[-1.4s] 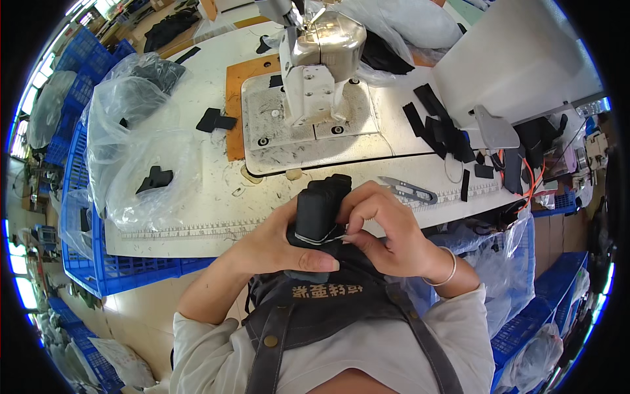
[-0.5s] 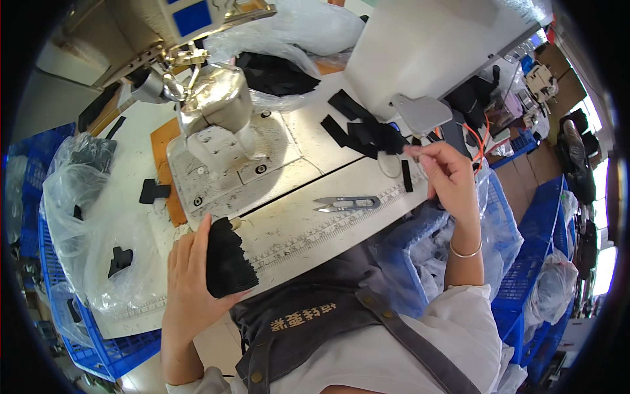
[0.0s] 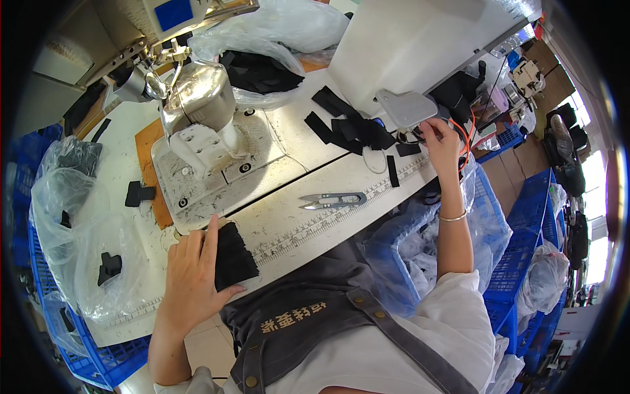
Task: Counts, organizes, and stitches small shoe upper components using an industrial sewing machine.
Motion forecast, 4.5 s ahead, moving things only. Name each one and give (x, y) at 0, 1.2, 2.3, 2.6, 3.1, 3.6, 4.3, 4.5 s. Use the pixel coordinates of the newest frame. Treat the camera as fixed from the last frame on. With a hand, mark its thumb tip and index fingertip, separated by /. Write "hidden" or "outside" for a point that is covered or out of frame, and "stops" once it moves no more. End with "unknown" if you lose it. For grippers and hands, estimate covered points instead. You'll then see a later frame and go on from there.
stack of black shoe upper pieces: (232, 256) (249, 219) (249, 251) (234, 256) stops
left hand: (238, 292)/(216, 221) (242, 228)/(256, 182) (267, 278)/(198, 218) (264, 281)/(193, 227) (262, 284)/(191, 226) (258, 289)/(190, 229) (253, 284)/(190, 227) (257, 280)/(191, 226)
right hand: (423, 127)/(422, 120) (272, 243)/(231, 190) (275, 269)/(236, 213) (265, 275)/(222, 217) (298, 273)/(278, 251) (300, 272)/(286, 269) (286, 281)/(279, 274) (267, 292)/(250, 284)

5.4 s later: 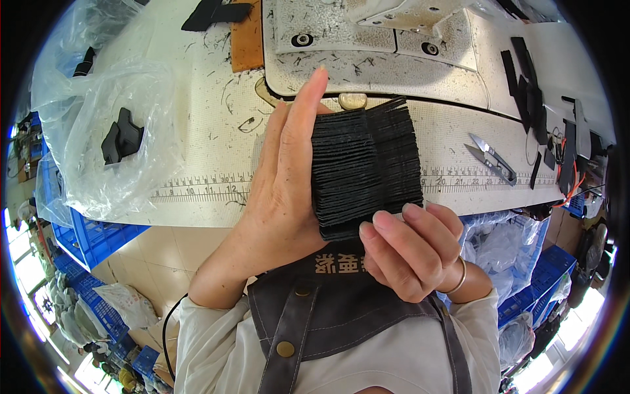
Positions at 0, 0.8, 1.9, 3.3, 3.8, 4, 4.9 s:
left hand: (356, 193)/(306, 70) (344, 186)/(311, 71) (344, 192)/(308, 72) (341, 190)/(315, 75) (347, 190)/(314, 75) (346, 193)/(313, 76) (341, 192)/(313, 74)
right hand: (366, 239)/(360, 234) (355, 239)/(349, 237) (355, 243)/(351, 237) (354, 237)/(350, 228) (356, 236)/(353, 216) stops

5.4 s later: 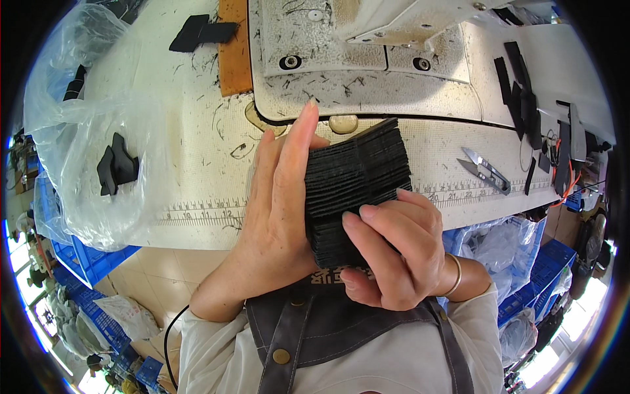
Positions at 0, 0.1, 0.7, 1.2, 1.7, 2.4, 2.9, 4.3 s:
left hand: (340, 211)/(304, 105) (339, 208)/(302, 103) (342, 216)/(309, 114) (340, 216)/(299, 105) (341, 215)/(299, 106) (346, 221)/(300, 118) (346, 220)/(301, 113) (341, 218)/(295, 105)
right hand: (347, 263)/(352, 227) (344, 264)/(348, 225) (349, 258)/(352, 223) (349, 259)/(351, 224) (346, 255)/(353, 216) (340, 268)/(350, 209) (343, 257)/(351, 211) (338, 255)/(351, 201)

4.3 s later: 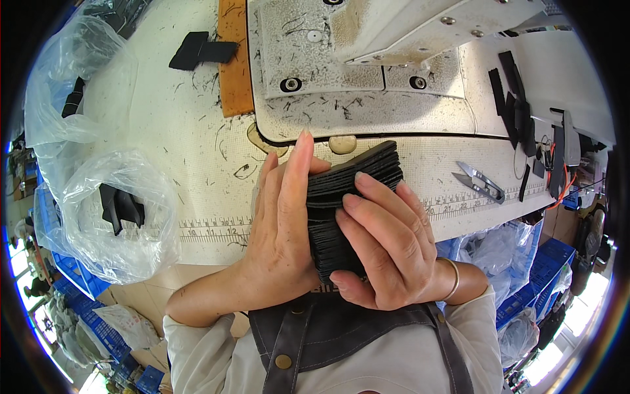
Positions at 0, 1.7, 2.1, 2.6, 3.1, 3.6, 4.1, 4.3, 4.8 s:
stack of black shoe upper pieces: (351, 210) (352, 210) (348, 215) (360, 246) (418, 229) (404, 168) (391, 203) (397, 272) (424, 258)
left hand: (340, 232)/(295, 129) (347, 238)/(298, 135) (345, 239)/(302, 144) (372, 298)/(308, 132) (416, 316)/(395, 143) (387, 226)/(372, 99) (355, 274)/(344, 101) (360, 303)/(403, 126) (377, 275)/(455, 181)
right hand: (338, 269)/(349, 217) (340, 267)/(350, 215) (337, 267)/(347, 214) (409, 296)/(488, 130) (356, 281)/(429, 178) (401, 180)/(383, 140) (407, 198)/(402, 152) (392, 290)/(414, 186) (439, 294)/(482, 140)

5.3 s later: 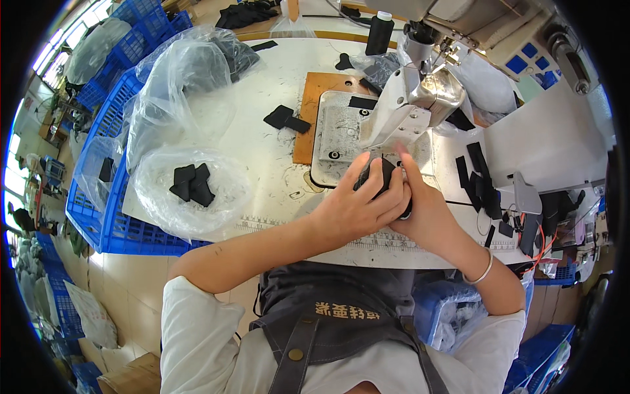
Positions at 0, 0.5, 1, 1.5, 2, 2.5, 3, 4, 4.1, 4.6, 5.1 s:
smaller stack of black shoe upper pieces: hidden hidden hidden (374, 224) (383, 214) (393, 216) stops
large translucent plastic bag: (182, 89) (182, 89) (182, 89) (182, 89) (182, 89) (175, 92) (188, 100) (185, 112) (182, 113) (185, 105) (177, 105)
left hand: (382, 201)/(402, 185) (356, 211)/(381, 181) (360, 209)/(367, 138) (352, 203)/(343, 148) (359, 225)/(338, 160) (132, 137)/(127, 135) (140, 150)/(144, 146) (136, 159)/(141, 141) (125, 156)/(135, 140) (156, 104)/(161, 106) (141, 110)/(148, 117)
right hand: (385, 222)/(396, 152) (392, 207)/(385, 154) (390, 198)/(397, 180) (401, 232)/(397, 217) (403, 235)/(400, 204) (340, 161)/(325, 135) (180, 116)/(169, 108) (171, 140)/(176, 138) (166, 139)/(173, 136) (159, 125)/(157, 127) (158, 133)/(156, 115)

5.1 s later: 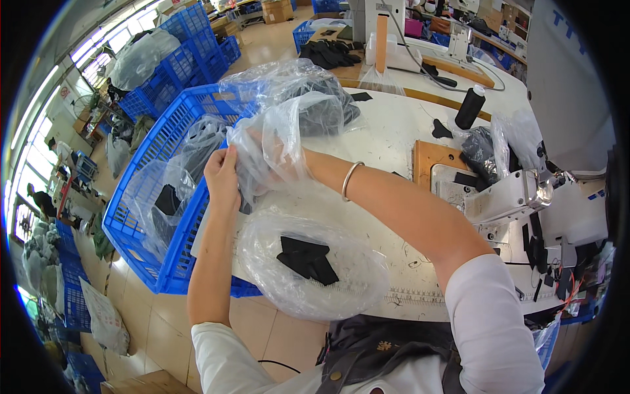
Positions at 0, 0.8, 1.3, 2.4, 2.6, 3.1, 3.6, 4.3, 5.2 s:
large translucent plastic bag: (276, 148) (270, 151) (287, 129) (258, 149) stops
banded bundle of black fabric pieces: (268, 153) (290, 133) (374, 158) (423, 274) (410, 278) (409, 304) (413, 265) (393, 271) (400, 277)
left hand: (229, 143)/(235, 152) (200, 149)/(208, 155) (224, 169)/(210, 150) (408, 302)/(415, 256) (396, 298)/(404, 261) (403, 321)/(419, 263) (341, 275)/(346, 235) (388, 313)/(396, 247) (398, 303)/(393, 236)
right hand: (256, 176)/(251, 154) (287, 133)/(288, 123) (366, 159)/(377, 142) (433, 292)/(425, 262) (424, 292)/(432, 252) (427, 304)/(433, 280) (404, 309)/(403, 293) (411, 317)/(413, 291) (426, 323)/(429, 301)

